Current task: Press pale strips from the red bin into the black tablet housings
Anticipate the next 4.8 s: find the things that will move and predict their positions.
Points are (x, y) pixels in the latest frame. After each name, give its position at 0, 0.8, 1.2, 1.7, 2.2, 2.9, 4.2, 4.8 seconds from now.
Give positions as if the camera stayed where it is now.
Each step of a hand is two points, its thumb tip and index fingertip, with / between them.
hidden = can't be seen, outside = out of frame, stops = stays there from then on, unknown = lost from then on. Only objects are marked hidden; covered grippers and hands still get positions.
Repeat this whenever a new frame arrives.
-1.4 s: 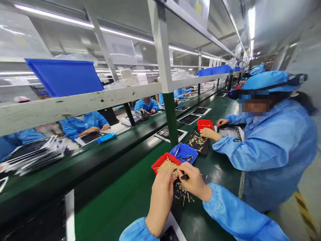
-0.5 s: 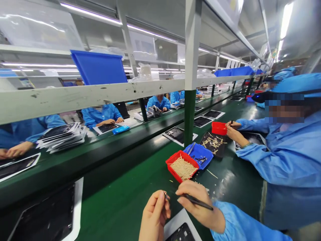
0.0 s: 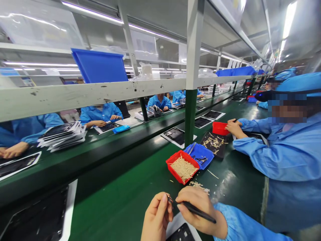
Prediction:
black tweezers: (198, 212) (197, 204) (199, 198) (196, 194) (201, 177) (201, 178) (201, 167) (200, 169)
small pale-backed strip: (170, 198) (170, 198) (176, 201) (175, 203) (185, 182) hidden hidden hidden
left hand: (167, 197)/(170, 198) (169, 197)/(172, 199) (168, 197)/(165, 183) (170, 199)/(172, 200) (160, 169)/(158, 169) (156, 156)/(152, 153) (151, 178)/(147, 169) (153, 184)/(151, 173)
right hand: (181, 206)/(177, 205) (179, 201)/(177, 203) (182, 193)/(181, 199) (180, 192)/(179, 198) (194, 173)/(192, 179) (196, 172)/(196, 178) (202, 161)/(201, 165) (201, 163)/(198, 166)

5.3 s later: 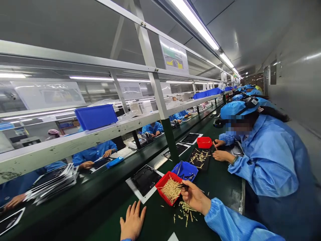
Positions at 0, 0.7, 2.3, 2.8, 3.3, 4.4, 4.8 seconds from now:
black tweezers: (184, 185) (190, 190) (199, 184) (200, 182) (191, 196) outside outside
black tablet housing on white sheet: (178, 150) (178, 150) hidden outside outside stops
left hand: (144, 214)/(143, 204) (139, 197)/(138, 190) unknown
right hand: (182, 180)/(182, 185) (189, 182)/(188, 189) (197, 178)/(197, 188) (199, 179)/(201, 182) (186, 192)/(188, 194) outside outside

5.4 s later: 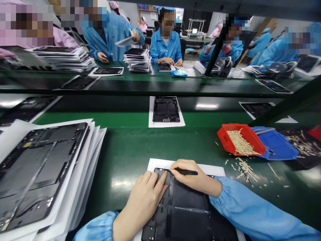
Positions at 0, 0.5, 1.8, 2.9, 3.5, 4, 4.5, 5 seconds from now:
black tweezers: (185, 172) (184, 172) (192, 170) (191, 170) (191, 175) (192, 173) (191, 176) (197, 169)
small pale-backed strip: (168, 170) (168, 170) (173, 171) (175, 170) (176, 171) (176, 170) (176, 170) (179, 170)
left hand: (164, 185)/(166, 172) (164, 185)/(166, 171) (162, 187)/(169, 175) (163, 184)/(172, 172) (165, 184)/(173, 171) stops
right hand: (173, 171)/(170, 173) (173, 170)/(171, 173) (179, 169)/(176, 171) (181, 168)/(177, 172) (182, 172)/(176, 172) (182, 170)/(178, 172) (182, 173)/(178, 174) (185, 168)/(182, 170)

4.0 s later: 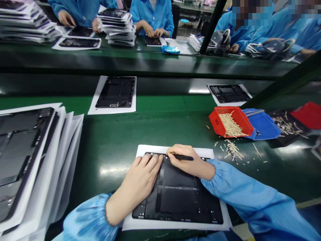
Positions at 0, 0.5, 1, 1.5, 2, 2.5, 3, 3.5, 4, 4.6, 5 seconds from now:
black tweezers: (182, 157) (180, 160) (186, 153) (186, 152) (187, 153) (186, 153) (185, 157) (187, 159) (186, 162) (188, 163) (189, 161)
right hand: (171, 156)/(167, 157) (170, 158)/(167, 159) (174, 153)/(171, 155) (175, 152)/(171, 153) (176, 152)/(172, 154) (176, 151)/(171, 153) (176, 154)/(171, 155) (175, 157)/(171, 159) (174, 160)/(170, 160) (177, 160)/(174, 162) (177, 157)/(175, 160)

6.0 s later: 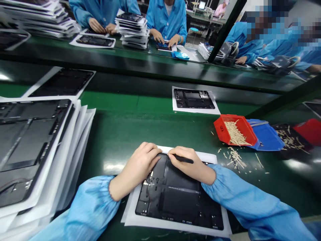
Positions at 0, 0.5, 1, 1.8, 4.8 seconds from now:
black tweezers: (182, 159) (183, 163) (182, 163) (255, 142) (278, 144)
small pale-backed strip: (166, 154) (166, 154) (166, 155) (219, 131) hidden
left hand: (160, 156)/(163, 153) (161, 156)/(163, 155) (161, 156)/(163, 155) (163, 141)/(163, 139) unknown
right hand: (171, 156)/(168, 159) (172, 159)/(169, 161) (171, 160)/(166, 160) (238, 133)/(231, 132) (269, 134)/(255, 137)

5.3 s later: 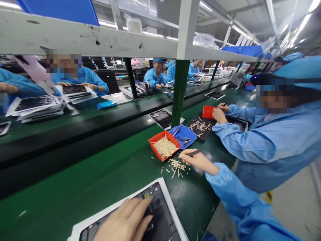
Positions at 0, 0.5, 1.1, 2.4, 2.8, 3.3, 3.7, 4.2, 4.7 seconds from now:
black tweezers: (191, 154) (191, 165) (187, 145) hidden (179, 144) (178, 146) stops
small pale-backed strip: hidden (176, 166) (171, 151) (168, 146) (168, 145) (168, 146) (169, 145) (166, 145) (167, 156)
left hand: (156, 211)/(161, 197) (175, 172)/(180, 171) (171, 155)/(170, 159) (170, 146)/(168, 151) (168, 147)/(167, 145) (168, 148)/(170, 148) (167, 148)/(170, 146) (164, 147)/(166, 147) (169, 157)/(167, 161)
right hand: (181, 155)/(181, 158) (182, 166)/(182, 170) (180, 148)/(176, 145) unknown

